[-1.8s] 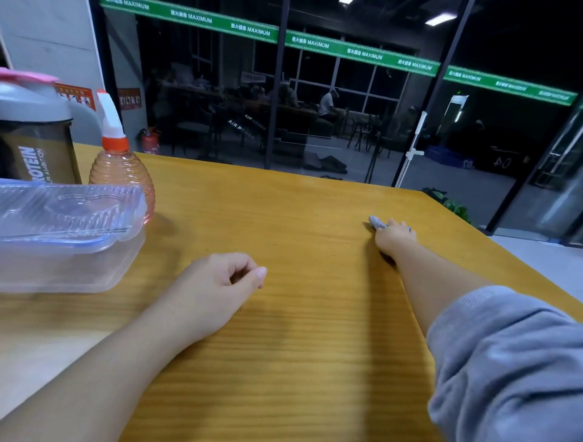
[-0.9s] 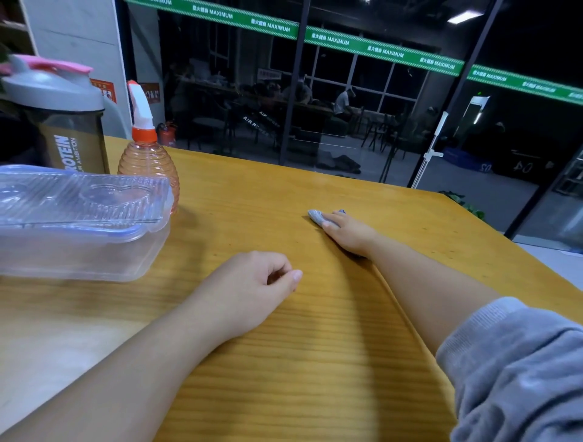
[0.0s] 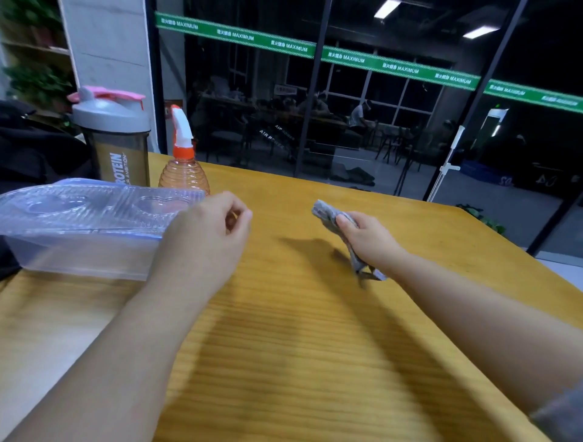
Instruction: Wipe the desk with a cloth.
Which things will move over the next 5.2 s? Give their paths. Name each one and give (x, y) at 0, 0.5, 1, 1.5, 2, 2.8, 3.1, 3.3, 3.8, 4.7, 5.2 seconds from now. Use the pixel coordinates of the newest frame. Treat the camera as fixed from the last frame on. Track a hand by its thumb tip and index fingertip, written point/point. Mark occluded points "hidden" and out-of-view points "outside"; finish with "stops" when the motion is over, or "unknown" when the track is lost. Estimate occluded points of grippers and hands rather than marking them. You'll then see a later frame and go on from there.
gray cloth: (341, 230) (254, 226) (250, 295) (408, 235) (351, 237) (300, 341) (357, 421) outside outside outside outside
left hand: (247, 206)/(249, 219) (202, 198)/(217, 188) (216, 202)/(228, 197) (273, 233)/(281, 237) (275, 233)/(284, 236) (304, 239)/(313, 243) (354, 268)/(360, 274) (377, 302)/(387, 310) (516, 404)/(493, 393) (516, 363)/(499, 362) (534, 371)/(510, 367)
right hand: (337, 213)/(331, 230) (260, 227)/(255, 220) (262, 299)/(245, 292) (409, 217)/(400, 233) (352, 235)/(351, 232) (299, 340)/(276, 309) (340, 406)/(309, 368) outside/(362, 401) (542, 423)/(514, 388) outside (572, 312)/(555, 319)

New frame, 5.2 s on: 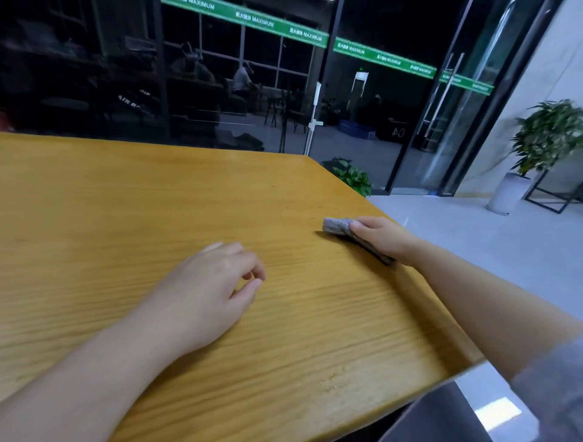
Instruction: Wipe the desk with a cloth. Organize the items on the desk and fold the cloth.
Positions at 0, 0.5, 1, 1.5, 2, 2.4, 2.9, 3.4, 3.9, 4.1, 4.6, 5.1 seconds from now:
gray cloth: (348, 231) (381, 216) (351, 239) (428, 276) (423, 282) (409, 267) (400, 274) stops
left hand: (268, 277)/(269, 280) (263, 277)/(270, 280) (267, 281)/(272, 288) (265, 289)/(271, 298) (265, 288)/(272, 295) (263, 288)/(268, 296) (202, 268)/(208, 235) outside outside outside outside outside
right hand: (351, 222)/(346, 232) (383, 208)/(385, 219) (350, 242)/(341, 232) (424, 244)/(434, 278) (422, 252)/(416, 259) (407, 274)/(406, 256) (299, 225)/(299, 209) (9, 191)/(44, 162) outside outside outside outside

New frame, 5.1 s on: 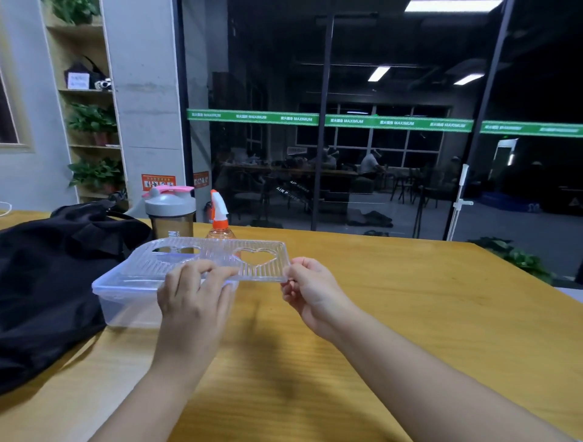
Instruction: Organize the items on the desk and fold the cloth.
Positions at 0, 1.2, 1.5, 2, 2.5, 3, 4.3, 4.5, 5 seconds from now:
clear ribbed plastic tray: (211, 259) (407, 304) (430, 309) (441, 311) (435, 312) (446, 310) (441, 302) stops
left hand: (228, 284)/(234, 269) (364, 312)/(384, 308) (419, 348)/(399, 308) (424, 349)/(414, 320) (416, 349)/(408, 320) (456, 346)/(432, 318) (288, 278)/(283, 259) (256, 281)/(243, 261) (237, 282)/(226, 270)
right hand: (285, 279)/(283, 268) (432, 294)/(422, 306) (455, 303)/(444, 316) (465, 301)/(474, 326) (465, 319)/(474, 332) (473, 326)/(481, 332) (406, 318)/(419, 307) (406, 326)/(417, 311) (409, 317)/(418, 302)

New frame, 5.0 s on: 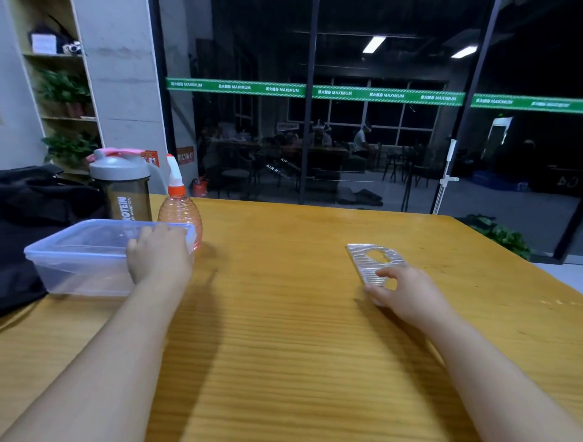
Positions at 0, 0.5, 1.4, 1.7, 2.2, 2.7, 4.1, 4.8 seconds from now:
clear food container with blue-rimmed lid: (105, 257) (121, 253) (322, 260) (326, 259) (322, 256) (332, 246) stops
orange spray bottle: (179, 210) (179, 210) (179, 210) (179, 210) (179, 210) (179, 210) (174, 215) (179, 184)
shaker bottle with gray and pink lid: (125, 191) (125, 191) (125, 191) (125, 191) (125, 191) (125, 191) (126, 201) (96, 144)
left hand: (187, 249)/(175, 237) (176, 236)/(181, 232) (315, 282)/(335, 257) (315, 281)/(313, 246) (315, 272)/(317, 233) (189, 211)/(172, 174) (149, 198)/(77, 176) (127, 138)/(64, 115)
right hand: (363, 283)/(375, 268) (370, 271)/(370, 265) (349, 267)/(344, 247) (350, 269)/(348, 253) (349, 259)/(348, 242) (237, 223)/(238, 196) (161, 192)/(172, 184) (175, 168)/(181, 143)

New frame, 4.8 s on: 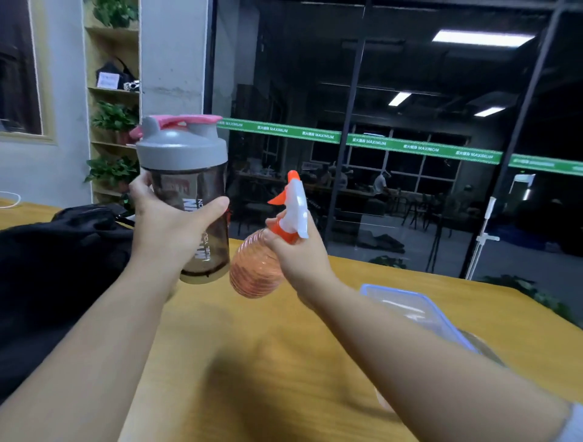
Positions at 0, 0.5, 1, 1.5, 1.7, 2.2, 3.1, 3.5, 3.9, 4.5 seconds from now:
orange spray bottle: (268, 251) (412, 250) outside outside outside outside outside stops
shaker bottle with gray and pink lid: (188, 200) (325, 221) (534, 304) (565, 341) (579, 357) (576, 370) outside outside outside outside
left hand: (223, 197)/(161, 167) (365, 221)/(290, 177) outside/(489, 255) outside/(527, 296) outside/(523, 306) outside/(527, 320) outside/(557, 340) outside (536, 359)/(522, 307) (501, 392)/(499, 366)
right hand: (263, 231)/(273, 204) (406, 223)/(422, 207) outside outside outside outside outside outside/(562, 261) outside (550, 257)/outside

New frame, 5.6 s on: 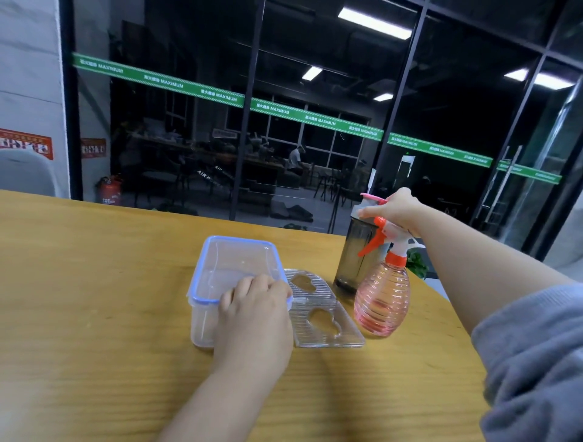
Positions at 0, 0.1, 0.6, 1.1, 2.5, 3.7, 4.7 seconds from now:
shaker bottle with gray and pink lid: (363, 246) (362, 246) (360, 252) (361, 250) (385, 241) hidden hidden
left hand: (286, 287)/(295, 275) (286, 288)/(295, 274) (285, 291)/(294, 277) (292, 294)/(295, 277) (269, 305)/(264, 289) outside outside
right hand: (354, 211)/(387, 206) (356, 214)/(386, 209) (360, 217)/(375, 205) (357, 211)/(383, 215) (317, 232)/(315, 219) outside (7, 248)/(34, 229)

